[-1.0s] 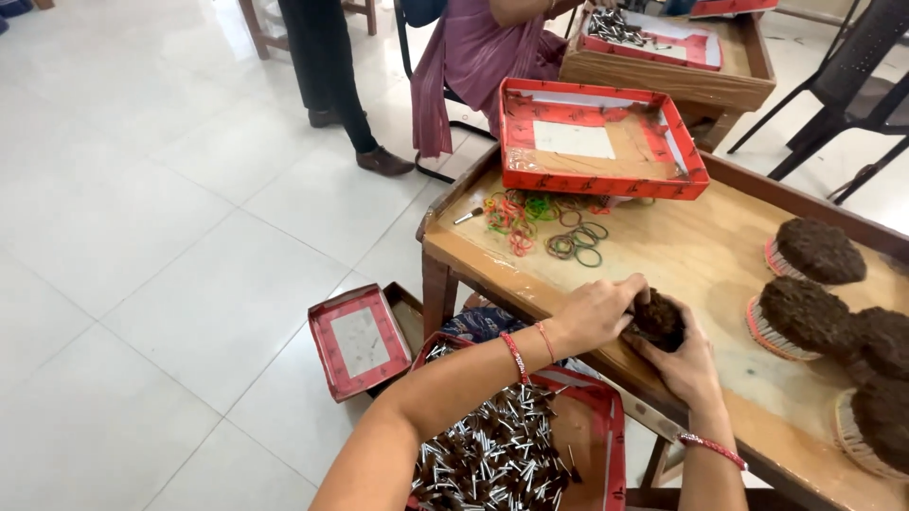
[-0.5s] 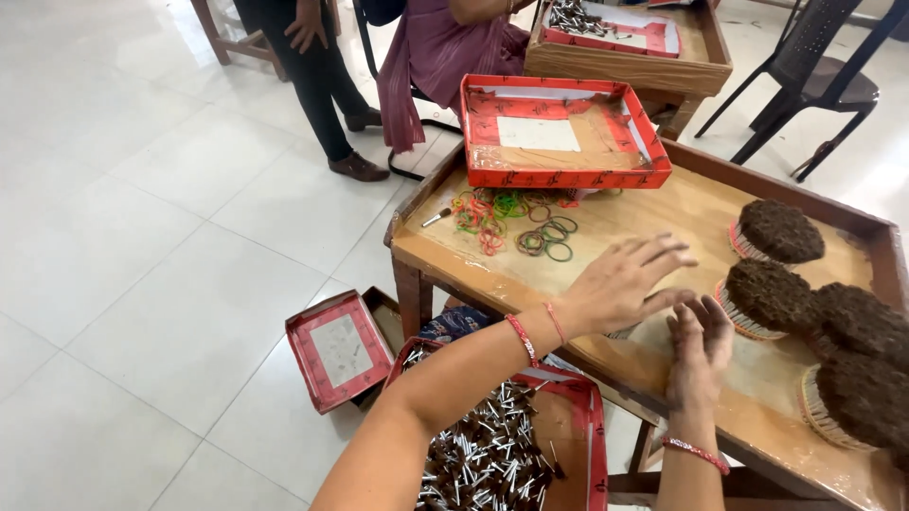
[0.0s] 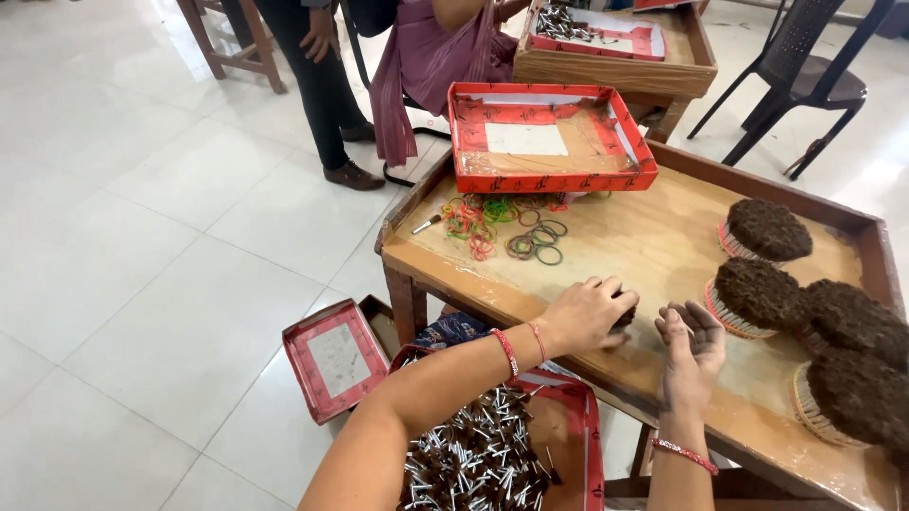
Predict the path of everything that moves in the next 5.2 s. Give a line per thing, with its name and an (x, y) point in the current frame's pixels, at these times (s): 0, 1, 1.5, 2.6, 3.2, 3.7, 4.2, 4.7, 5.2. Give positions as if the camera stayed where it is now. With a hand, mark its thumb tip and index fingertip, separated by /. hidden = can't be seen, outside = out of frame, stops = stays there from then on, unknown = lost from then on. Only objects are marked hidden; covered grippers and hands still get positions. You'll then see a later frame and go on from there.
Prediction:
small bundle of brown brush heads: (619, 314) (611, 299) (613, 300) (602, 298) (603, 299) (614, 308) (607, 293) (605, 299) (628, 280)
left hand: (626, 342)/(632, 298) (637, 321)/(648, 267) (627, 324)/(626, 283) (595, 325)/(595, 264) (615, 297)/(592, 217) (630, 334)/(634, 285) (626, 308)/(627, 278) (610, 340)/(633, 281) (622, 312)/(642, 275)
right hand: (676, 317)/(691, 306) (653, 320)/(663, 308) (653, 322)/(663, 310) (612, 331)/(632, 310) (615, 329)/(636, 305) (636, 331)/(649, 303) (667, 323)/(672, 311) stops

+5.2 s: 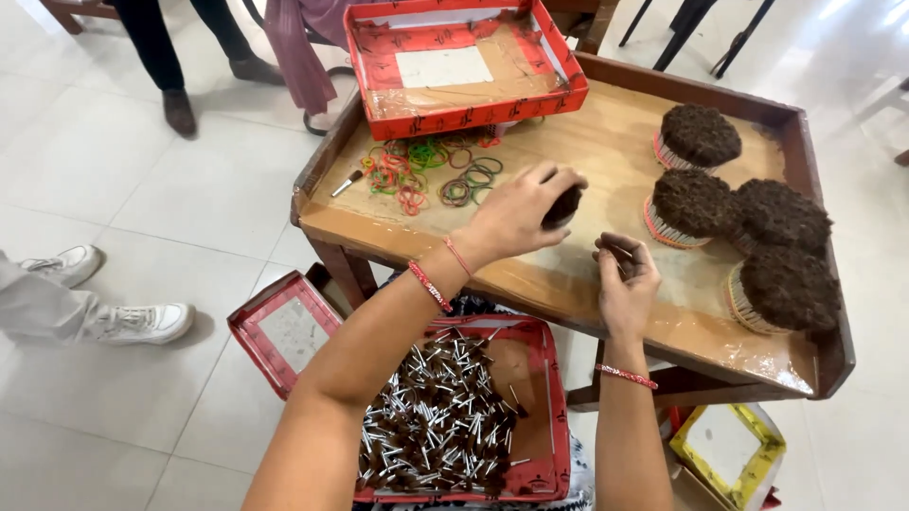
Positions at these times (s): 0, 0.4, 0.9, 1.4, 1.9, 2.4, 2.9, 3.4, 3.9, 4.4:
small bundle of brown brush heads: (558, 206) (556, 206) (550, 220) (563, 235) (558, 231) (558, 202) (551, 223) (547, 222) (620, 176) (620, 176)
left hand: (560, 240)/(574, 197) (556, 235)/(575, 192) (580, 228)/(576, 196) (577, 257)/(584, 218) (565, 252)/(572, 223) (563, 229)/(569, 198) (550, 257)/(575, 203) (541, 247)/(563, 194) (474, 307)/(479, 274) (330, 438)/(330, 418)
right hand: (605, 247)/(608, 235) (604, 245)/(608, 235) (601, 248)/(606, 234) (587, 253)/(588, 231) (603, 252)/(607, 227) (605, 251)/(612, 233) (605, 249)/(612, 234) (604, 250)/(609, 237) (557, 395)/(578, 368) (578, 438)/(576, 410)

